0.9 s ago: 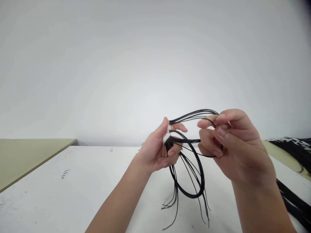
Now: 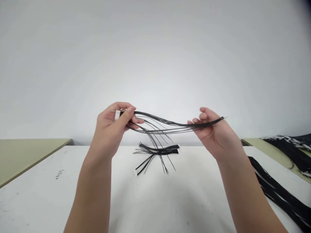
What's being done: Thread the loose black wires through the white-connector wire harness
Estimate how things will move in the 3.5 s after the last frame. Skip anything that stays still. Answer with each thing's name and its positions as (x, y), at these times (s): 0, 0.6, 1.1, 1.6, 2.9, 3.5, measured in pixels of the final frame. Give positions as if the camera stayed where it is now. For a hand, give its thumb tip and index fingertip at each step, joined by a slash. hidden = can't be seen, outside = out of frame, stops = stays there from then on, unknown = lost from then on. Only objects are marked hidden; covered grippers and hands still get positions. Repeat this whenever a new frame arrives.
black wire harness with white connector: (163, 126) (124, 129) (159, 138) (132, 147) (154, 127) (157, 151)
left hand: (135, 109)/(134, 112) (114, 109)/(114, 109) (136, 109)/(140, 114) (111, 110)/(111, 111) (106, 107)/(119, 121) (88, 106)/(114, 108)
right hand: (204, 109)/(203, 110) (181, 137)/(178, 133) (147, 157)/(148, 161) (129, 168)/(134, 180) (170, 134)/(177, 141) (170, 146)/(170, 142)

